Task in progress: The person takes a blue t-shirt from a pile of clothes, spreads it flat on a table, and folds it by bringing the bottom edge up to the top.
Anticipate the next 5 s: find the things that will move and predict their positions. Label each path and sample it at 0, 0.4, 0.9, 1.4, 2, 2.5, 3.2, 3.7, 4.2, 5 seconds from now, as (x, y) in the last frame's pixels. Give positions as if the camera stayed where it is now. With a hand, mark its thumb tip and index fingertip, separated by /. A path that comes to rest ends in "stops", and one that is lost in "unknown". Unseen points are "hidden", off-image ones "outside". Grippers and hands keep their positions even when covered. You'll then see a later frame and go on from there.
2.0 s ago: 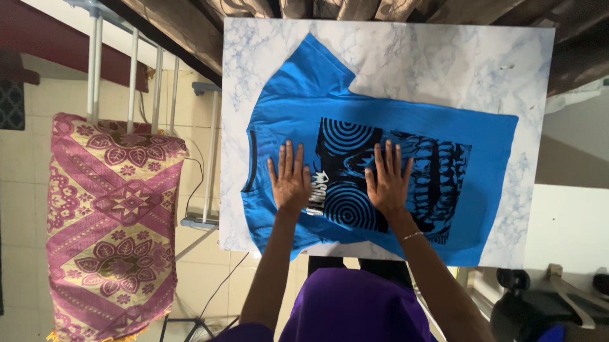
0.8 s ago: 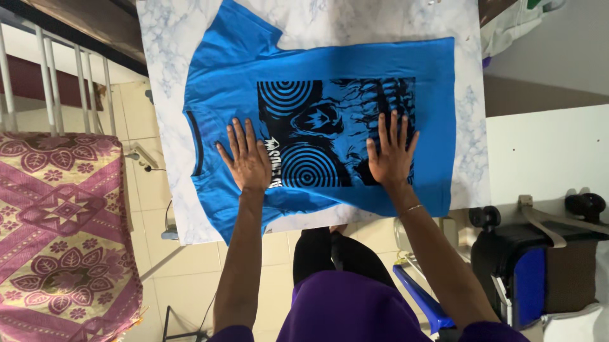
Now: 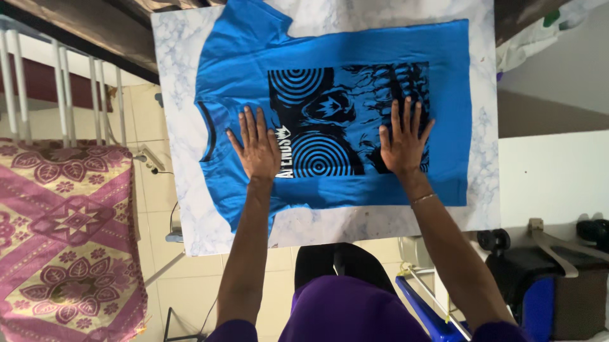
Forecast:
blue t-shirt with skull print: (324, 114) (327, 126) (327, 133) (318, 143) (315, 141) (312, 150) (314, 141) (307, 149) (306, 145) (306, 137)
left hand: (270, 132)/(258, 109) (265, 178)/(251, 159) (239, 231)/(226, 234) (248, 244)/(246, 234) (230, 256)/(239, 253) (252, 262)/(251, 250) (267, 258)/(274, 263) (255, 237)/(257, 242) (254, 238)/(242, 241) (206, 197)/(188, 202)
right hand: (382, 126)/(395, 101) (320, 170)/(324, 142) (314, 200)/(316, 171) (311, 205)/(312, 176) (310, 202)/(311, 173) (310, 202)/(311, 173) (309, 201)/(310, 172) (276, 224)/(272, 186) (276, 225)/(271, 185) (271, 225)/(269, 183)

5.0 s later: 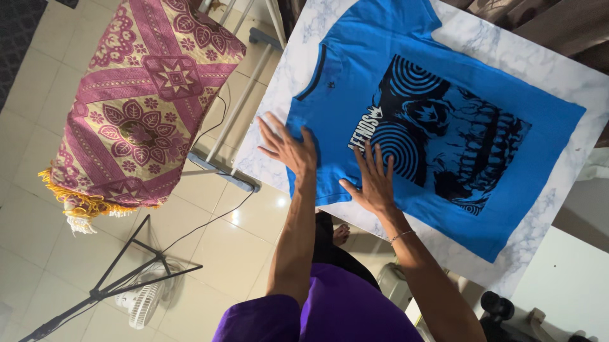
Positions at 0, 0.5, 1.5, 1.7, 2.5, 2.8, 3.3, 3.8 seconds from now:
left hand: (305, 128)/(289, 124) (305, 125)/(292, 123) (300, 120)/(270, 106) (328, 128)/(319, 103) (342, 141)/(338, 118) stops
right hand: (340, 182)/(357, 148) (340, 182)/(356, 148) (340, 183)/(356, 149) (341, 183)/(357, 150) (380, 160)/(393, 141) (414, 174)/(433, 159) (467, 212)/(490, 204) (427, 192)/(447, 175)

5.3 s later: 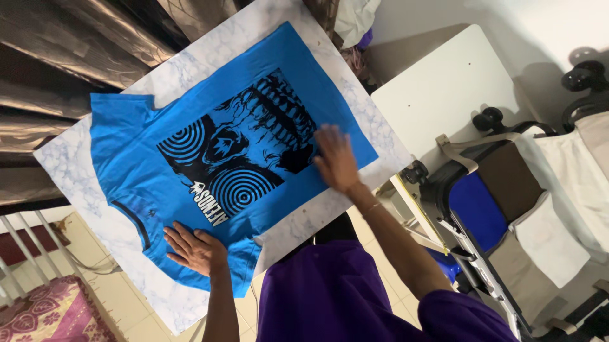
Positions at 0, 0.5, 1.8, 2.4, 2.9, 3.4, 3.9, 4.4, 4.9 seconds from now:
left hand: (194, 230)/(174, 223) (194, 232)/(172, 225) (233, 167)/(215, 153) (233, 163)/(216, 149) (232, 162)/(215, 148) (231, 161)/(214, 146) (231, 160)/(214, 146) stops
right hand: (315, 158)/(318, 131) (302, 160)/(299, 135) (306, 102)/(304, 77) (262, 125)/(250, 102) (288, 64)/(290, 38) (251, 95)/(241, 69) (260, 58)/(262, 27) (271, 68)/(268, 41) (247, 113)/(237, 86)

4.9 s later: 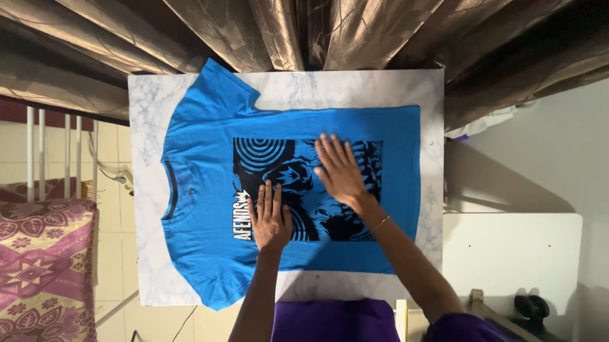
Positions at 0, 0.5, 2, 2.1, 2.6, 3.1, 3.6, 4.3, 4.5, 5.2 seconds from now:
right hand: (319, 167)/(324, 139) (384, 135)/(397, 114) (333, 171)/(337, 147) (334, 170)/(338, 147) (332, 170)/(337, 145) (327, 170)/(333, 146) (328, 168)/(333, 144) (206, 163)/(196, 138) (209, 144)/(201, 118) (186, 134)/(169, 111)

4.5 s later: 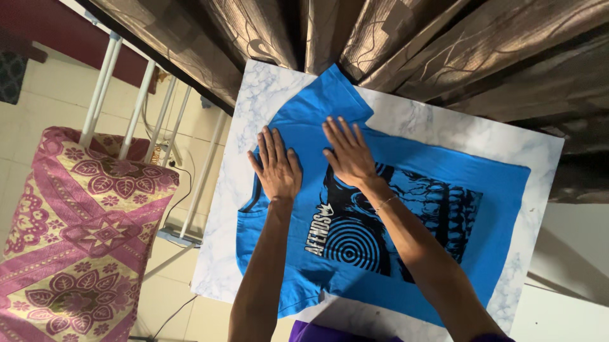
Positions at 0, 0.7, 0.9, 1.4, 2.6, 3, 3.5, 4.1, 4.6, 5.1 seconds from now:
blue t-shirt with skull print: (371, 206) (371, 206) (371, 206) (371, 206) (367, 209) (370, 211) (370, 216) stops
left hand: (289, 150)/(273, 130) (289, 150)/(273, 128) (289, 150)/(273, 129) (288, 150)/(272, 128) (285, 154)/(272, 134) (283, 159)/(281, 153) (303, 175)/(296, 175) (309, 199)/(305, 208) (282, 142)/(275, 149) (284, 132)/(276, 134)
right hand: (324, 151)/(325, 124) (306, 134)/(300, 108) (317, 105)/(319, 77) (309, 119)/(305, 92) (311, 142)/(311, 138) (348, 171)/(365, 159) (349, 165)/(359, 160) (359, 171)/(361, 167) (358, 167)/(360, 165) (358, 146)/(363, 150)

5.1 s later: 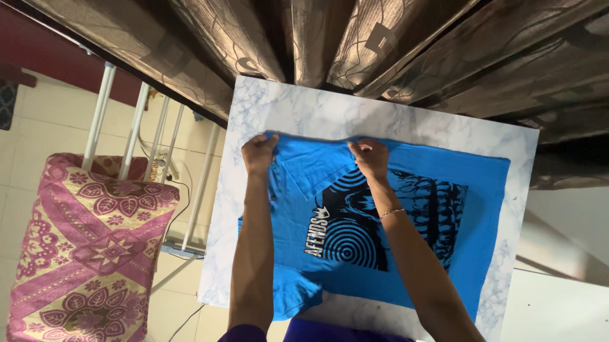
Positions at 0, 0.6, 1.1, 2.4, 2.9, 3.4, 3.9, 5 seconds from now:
left hand: (278, 135)/(271, 138) (295, 145)/(284, 138) (327, 160)/(312, 138) (293, 156)/(283, 132) (291, 155)/(282, 133) (287, 160)/(280, 134) (320, 166)/(312, 142) (292, 165)/(277, 144)
right hand: (348, 143)/(354, 147) (347, 153)/(357, 140) (343, 166)/(349, 141) (310, 172)/(310, 150) (333, 171)/(346, 149) (318, 179)/(327, 155) (333, 186)/(342, 162) (336, 188)/(342, 165)

